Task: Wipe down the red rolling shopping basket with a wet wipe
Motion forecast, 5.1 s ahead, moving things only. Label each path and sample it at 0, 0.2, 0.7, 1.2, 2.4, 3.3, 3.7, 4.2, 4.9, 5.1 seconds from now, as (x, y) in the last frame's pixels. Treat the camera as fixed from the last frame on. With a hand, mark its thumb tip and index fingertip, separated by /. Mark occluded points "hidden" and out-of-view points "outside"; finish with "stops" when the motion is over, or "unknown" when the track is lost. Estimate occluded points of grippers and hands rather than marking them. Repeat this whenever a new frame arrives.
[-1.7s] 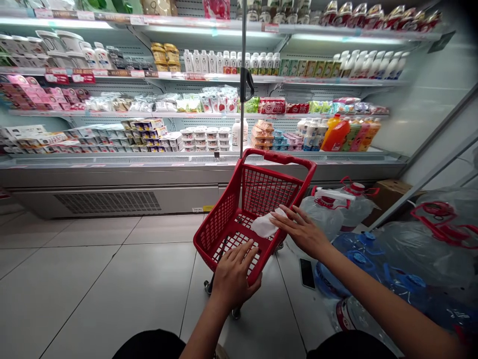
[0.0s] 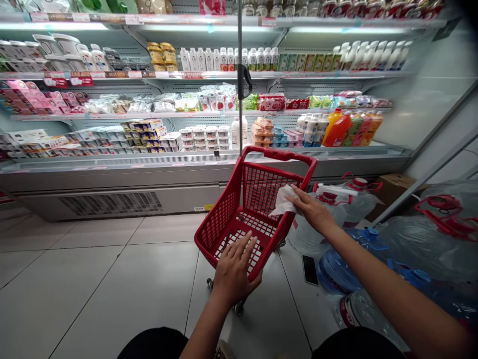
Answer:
red rolling shopping basket: (250, 213) (249, 213) (250, 213) (252, 215) (253, 211) (260, 218) stops
white wet wipe: (285, 200) (285, 200) (254, 259) (271, 229) (269, 240) (258, 246) (259, 243) (265, 234) (262, 243) (262, 239)
left hand: (257, 268)/(257, 238) (257, 268)/(257, 240) (255, 266)/(253, 231) (261, 268)/(257, 234) (265, 259)/(248, 223) (243, 240)/(249, 238) (249, 247)/(249, 242) (260, 242)/(258, 232) (253, 237)/(254, 237) (251, 236)/(253, 236)
right hand: (300, 206)/(284, 196) (301, 204)/(285, 194) (268, 256)/(252, 249) (285, 231)/(269, 222) (283, 243)/(266, 234) (272, 235)/(264, 234) (271, 225)/(266, 226) (276, 220)/(269, 220) (259, 238)/(257, 230) (262, 232)/(261, 229)

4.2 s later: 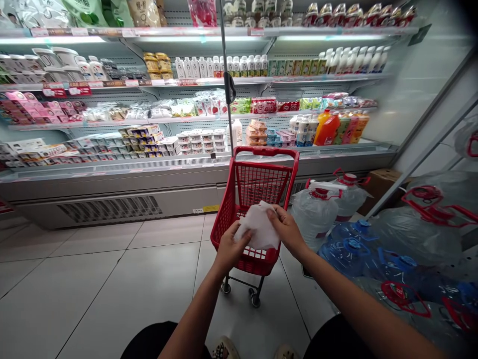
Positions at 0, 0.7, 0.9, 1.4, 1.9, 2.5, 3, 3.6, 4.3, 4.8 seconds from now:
white wet wipe: (258, 225) (256, 234) (256, 230) (258, 234) (258, 233) (258, 242) (250, 233) (255, 240) (255, 223) (255, 226)
left hand: (254, 232)/(253, 225) (248, 229)/(249, 229) (246, 228)/(248, 228) (249, 229)/(248, 229) (250, 229)/(246, 232) (247, 228)/(244, 233) (237, 220)/(237, 220) (243, 227)/(239, 220) (232, 220)/(228, 209) (258, 229)/(256, 220)
right hand: (267, 212)/(262, 213) (253, 228)/(251, 222) (255, 224)/(255, 222) (256, 229)/(258, 226) (261, 222)/(267, 224) (263, 231)/(260, 224) (257, 219)/(261, 215) (260, 218)/(258, 218) (267, 203)/(264, 204) (255, 213)/(254, 213)

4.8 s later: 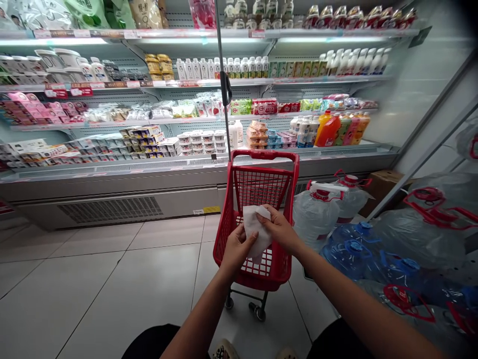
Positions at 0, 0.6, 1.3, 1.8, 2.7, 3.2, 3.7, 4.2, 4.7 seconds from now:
red rolling shopping basket: (256, 219) (256, 219) (267, 225) (258, 217) (254, 209) (257, 206) (254, 199) (244, 202) (241, 202)
white wet wipe: (257, 228) (259, 236) (291, 206) (286, 236) (281, 234) (290, 219) (269, 238) (293, 219) (293, 227)
left hand: (260, 231)/(258, 222) (259, 237)/(256, 231) (261, 248)/(256, 235) (245, 246)/(245, 241) (258, 264)/(251, 226) (277, 254)/(266, 221) (258, 239)/(262, 216) (257, 238)/(258, 217) (247, 225)/(244, 206)
right hand: (257, 215)/(255, 215) (260, 224)/(260, 221) (295, 207)/(287, 200) (297, 249)/(279, 240) (295, 259)/(275, 238) (301, 238)/(284, 220) (272, 263)/(256, 236) (295, 236)/(285, 218) (300, 246)/(289, 223)

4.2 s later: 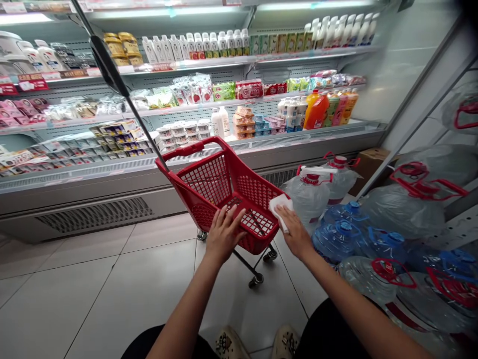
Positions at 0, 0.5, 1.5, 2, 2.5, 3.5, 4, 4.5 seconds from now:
white wet wipe: (281, 208) (281, 217) (239, 205) (279, 200) (255, 205) (230, 209) (274, 210) (267, 212)
left hand: (245, 232)/(245, 211) (233, 220)/(229, 201) (226, 218)/(228, 196) (226, 221)/(232, 195) (202, 220)/(208, 195) (215, 218)/(215, 199) (214, 223)/(221, 202) (218, 222)/(225, 200)
right hand: (284, 226)/(273, 209) (289, 235)/(276, 214) (241, 222)/(233, 200) (278, 214)/(269, 196) (259, 220)/(247, 201) (235, 222)/(223, 201) (276, 220)/(264, 202) (273, 220)/(260, 204)

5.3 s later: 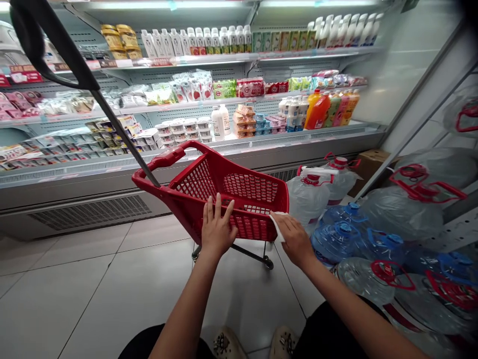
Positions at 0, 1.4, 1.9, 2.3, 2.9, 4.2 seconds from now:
red rolling shopping basket: (221, 197) (210, 201) (210, 203) (208, 204) (204, 212) (214, 205)
white wet wipe: (278, 222) (258, 222) (254, 229) (250, 234) (237, 240) (219, 223)
left hand: (233, 225)/(233, 201) (211, 230)/(217, 210) (240, 250)/(230, 225) (238, 257)/(233, 232) (218, 276)/(225, 255) (209, 247)/(205, 227)
right hand: (286, 234)/(271, 213) (271, 242)/(251, 224) (263, 232)/(243, 228) (270, 237)/(252, 228) (263, 248)/(236, 250) (233, 236)/(212, 229)

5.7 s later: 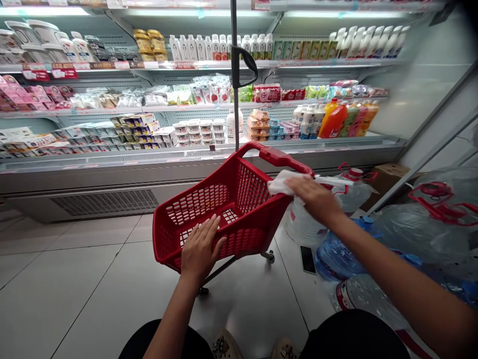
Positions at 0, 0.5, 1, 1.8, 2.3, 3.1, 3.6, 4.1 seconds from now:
white wet wipe: (285, 183) (292, 178) (301, 169) (272, 195) (282, 183) (281, 187) (274, 187) (252, 207)
left hand: (224, 237)/(221, 216) (228, 240)/(224, 219) (229, 243)/(227, 223) (241, 239)/(233, 216) stops
right hand: (304, 193)/(285, 180) (296, 206)/(279, 184) (316, 191)/(294, 173) (281, 215)/(263, 199) (292, 202)/(274, 187) (296, 201)/(274, 191) (282, 206)/(271, 191) (264, 224)/(246, 213)

